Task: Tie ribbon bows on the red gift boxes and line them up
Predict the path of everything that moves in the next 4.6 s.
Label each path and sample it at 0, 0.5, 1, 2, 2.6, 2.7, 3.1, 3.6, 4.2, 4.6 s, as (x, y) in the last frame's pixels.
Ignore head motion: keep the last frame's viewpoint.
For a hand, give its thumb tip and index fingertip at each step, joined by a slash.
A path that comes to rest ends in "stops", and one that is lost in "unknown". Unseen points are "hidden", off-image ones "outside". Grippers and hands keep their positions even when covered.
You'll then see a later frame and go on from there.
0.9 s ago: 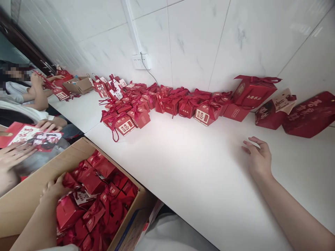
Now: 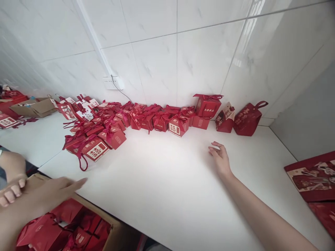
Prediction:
red gift box with ribbon bow and cream label: (178, 125) (181, 123) (194, 132) (195, 133) (192, 133) (193, 133) (196, 150) (199, 155) (202, 157) (204, 162)
right hand: (211, 147)/(212, 144) (210, 146)/(211, 142) (216, 142)/(214, 138) (213, 143)/(213, 139) (211, 144)/(211, 141) (211, 144)/(211, 141) (221, 140)/(210, 144) (217, 140)/(216, 149) (217, 148)/(219, 158) (216, 146)/(226, 157)

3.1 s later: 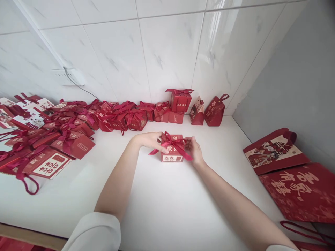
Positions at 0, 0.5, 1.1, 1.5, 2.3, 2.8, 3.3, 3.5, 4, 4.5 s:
red gift box with ribbon bow and cream label: (172, 149) (173, 154) (175, 156) (178, 160) (179, 158) (179, 158) (178, 159) (168, 154) (178, 157) (176, 158)
left hand: (166, 149)/(167, 140) (174, 147)/(173, 141) (178, 150)/(178, 146) (182, 157)/(181, 154) (177, 149)/(177, 146) (177, 146)/(170, 152) (178, 150)/(169, 154) (176, 149)/(167, 154) (176, 157)/(162, 146) (176, 159)/(162, 146)
right hand: (192, 136)/(184, 140) (187, 138)/(188, 146) (186, 146)/(190, 155) (186, 144)/(195, 153) (185, 140)/(183, 150) (186, 142)/(185, 150) (186, 137)/(185, 139) (164, 166)/(163, 163) (163, 170)/(158, 173) (161, 177)/(158, 181)

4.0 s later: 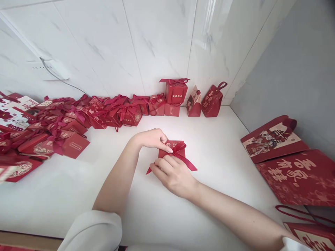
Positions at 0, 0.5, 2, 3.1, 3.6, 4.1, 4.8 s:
left hand: (173, 153)/(158, 142) (173, 154)/(157, 142) (176, 153)/(172, 150) (173, 150)/(173, 147) (175, 154)/(172, 151) stops
right hand: (160, 168)/(155, 170) (158, 174)/(155, 178) (179, 144)/(183, 148) (187, 158)/(195, 162) (190, 163)/(197, 166) (176, 168)/(170, 169) (162, 181)/(170, 188)

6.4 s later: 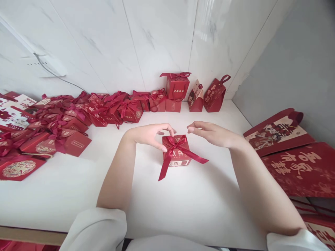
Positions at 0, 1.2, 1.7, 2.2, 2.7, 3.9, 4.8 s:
red gift box with ribbon bow and cream label: (176, 151) (177, 152) (176, 152) (175, 154) (176, 156) (176, 157) (170, 158)
left hand: (169, 150)/(176, 138) (174, 144)/(168, 146) (172, 146)/(170, 154) (170, 151)/(172, 158) (168, 155)/(167, 163) (170, 149)/(168, 157) (169, 149)/(162, 156)
right hand: (191, 132)/(189, 136) (183, 142)/(182, 150) (184, 152)/(189, 154) (183, 148)/(183, 157) (185, 150)/(188, 160) (182, 146)/(186, 153) (175, 181)/(177, 192)

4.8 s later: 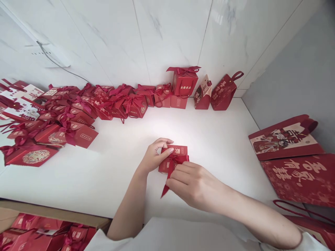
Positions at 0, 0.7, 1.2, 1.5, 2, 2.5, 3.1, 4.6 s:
red gift box with ribbon bow and cream label: (173, 158) (177, 162) (179, 160) (181, 161) (182, 162) (181, 161) (179, 164) (175, 162)
left hand: (172, 149)/(165, 155) (175, 163)/(175, 155) (175, 151)/(173, 160) (182, 157)/(179, 155) (182, 161)/(181, 161) (177, 157)/(175, 156) (175, 159)/(173, 166) (171, 155)/(163, 162)
right hand: (177, 181)/(179, 190) (191, 154)/(188, 156) (190, 158)/(186, 161) (187, 150)/(186, 159) (183, 145)/(184, 155) (185, 144)/(183, 155) (187, 156)/(195, 164) (188, 154)/(191, 163)

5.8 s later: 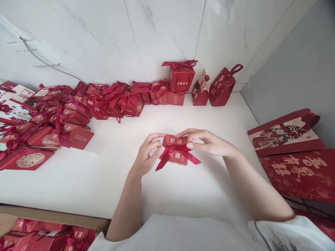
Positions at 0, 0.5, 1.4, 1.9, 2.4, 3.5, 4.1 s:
red gift box with ribbon bow and cream label: (175, 150) (182, 162) (175, 152) (165, 152) (168, 151) hidden (170, 135)
left hand: (164, 147)/(164, 154) (174, 155)/(169, 160) (165, 144)/(168, 146) (164, 147)/(160, 150) (168, 147)/(163, 141) unknown
right hand: (188, 145)/(192, 150) (185, 142)/(179, 148) (177, 169)/(174, 175) (177, 166)/(176, 171) (183, 180)/(181, 189) (199, 144)/(200, 143) (176, 149)/(178, 118)

